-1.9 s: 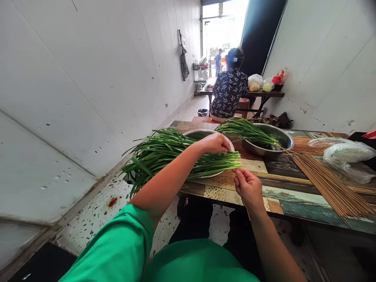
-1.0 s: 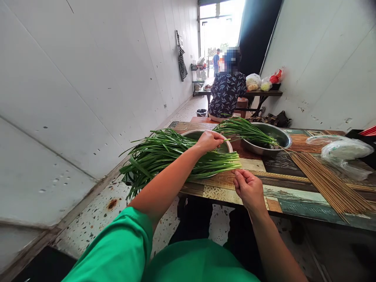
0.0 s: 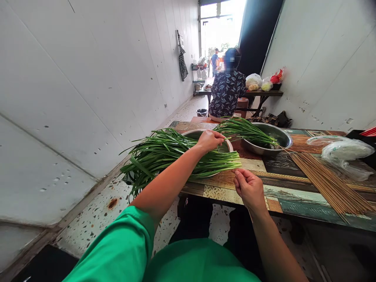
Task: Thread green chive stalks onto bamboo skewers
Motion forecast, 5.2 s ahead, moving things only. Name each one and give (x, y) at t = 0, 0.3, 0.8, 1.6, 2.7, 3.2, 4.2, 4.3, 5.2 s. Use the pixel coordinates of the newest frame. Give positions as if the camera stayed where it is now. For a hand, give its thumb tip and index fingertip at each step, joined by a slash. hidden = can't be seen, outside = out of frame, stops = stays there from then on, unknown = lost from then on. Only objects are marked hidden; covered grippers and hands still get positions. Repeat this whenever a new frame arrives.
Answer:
left hand: (223, 141)/(226, 140) (223, 141)/(226, 140) (223, 141)/(226, 140) (211, 148)/(214, 147) (219, 143)/(218, 144) (219, 143)/(222, 143) (223, 142)/(225, 140) stops

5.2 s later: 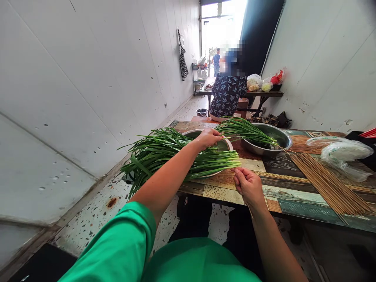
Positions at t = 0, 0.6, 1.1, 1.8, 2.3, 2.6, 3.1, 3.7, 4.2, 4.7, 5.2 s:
left hand: (224, 139)/(226, 141) (223, 141)/(226, 141) (223, 141)/(226, 140) (223, 145)/(225, 148) (219, 145)/(223, 142) (217, 146)/(220, 145) (220, 142)/(226, 142) (223, 140)/(225, 143) (224, 140)/(225, 142) (225, 141)/(226, 143) (224, 148)/(226, 148)

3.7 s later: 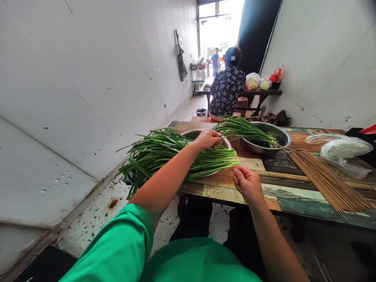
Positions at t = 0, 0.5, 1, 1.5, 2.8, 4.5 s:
bamboo skewer threaded with green chives: (210, 161) (210, 160) (209, 160) (209, 160) (210, 158) (208, 31)
left hand: (221, 139)/(224, 142) (223, 139)/(224, 141) (223, 140)/(224, 142) (222, 147)/(224, 147) (223, 153)/(227, 147) (175, 132)/(176, 132)

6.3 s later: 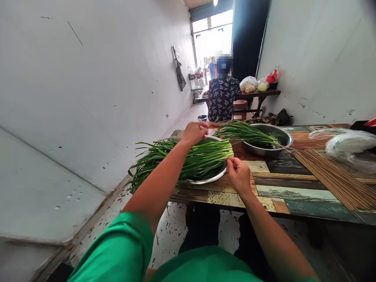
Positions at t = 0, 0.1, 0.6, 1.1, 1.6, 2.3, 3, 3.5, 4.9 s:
bamboo skewer threaded with green chives: (203, 157) (204, 157) (206, 160) (206, 160) (206, 159) (206, 160) (209, 177) (210, 175) (210, 162)
left hand: (206, 132)/(210, 128) (211, 135)/(213, 133) (215, 137)/(216, 139) (212, 138)/(214, 140) (213, 139)/(216, 139) (219, 145)/(222, 145) (212, 159)/(213, 155) (212, 152)/(212, 153) (217, 141)/(221, 139)
right hand: (228, 160)/(224, 163) (228, 161)/(224, 163) (229, 164)/(225, 167) (228, 164)/(226, 167) (228, 164)/(225, 167) (228, 164)/(226, 168) (228, 201)/(225, 202) (231, 193)/(228, 196) (232, 167)/(229, 170)

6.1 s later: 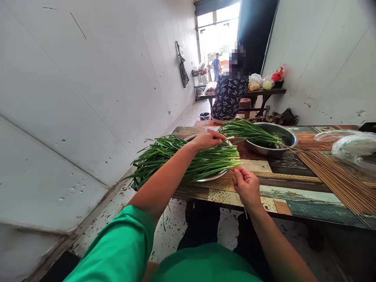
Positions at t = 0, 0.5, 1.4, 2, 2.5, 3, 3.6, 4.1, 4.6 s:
bamboo skewer threaded with green chives: (210, 160) (210, 170) (212, 164) (212, 159) stops
left hand: (222, 143)/(227, 141) (215, 149)/(217, 149) (216, 143)/(221, 143) (224, 138)/(227, 139) (225, 138)/(227, 140) (224, 137)/(227, 139) (224, 137)/(228, 138) (225, 139)/(228, 139) (226, 145)/(231, 146)
right hand: (234, 167)/(231, 170) (230, 192)/(227, 192) (235, 181)/(231, 185) (238, 167)/(234, 170) stops

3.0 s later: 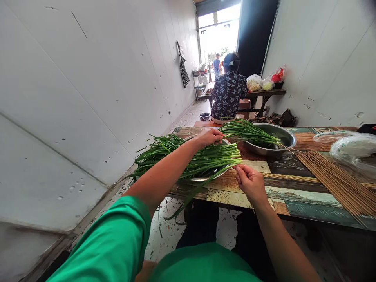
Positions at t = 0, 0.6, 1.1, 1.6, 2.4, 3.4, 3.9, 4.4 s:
bamboo skewer threaded with green chives: (210, 158) (211, 159) (211, 158) (211, 158) (207, 176) (216, 161) stops
left hand: (223, 137)/(226, 139) (223, 137)/(227, 138) (224, 139)/(227, 139) (225, 145)/(229, 146) (212, 156)/(211, 153) (227, 140)/(229, 139) stops

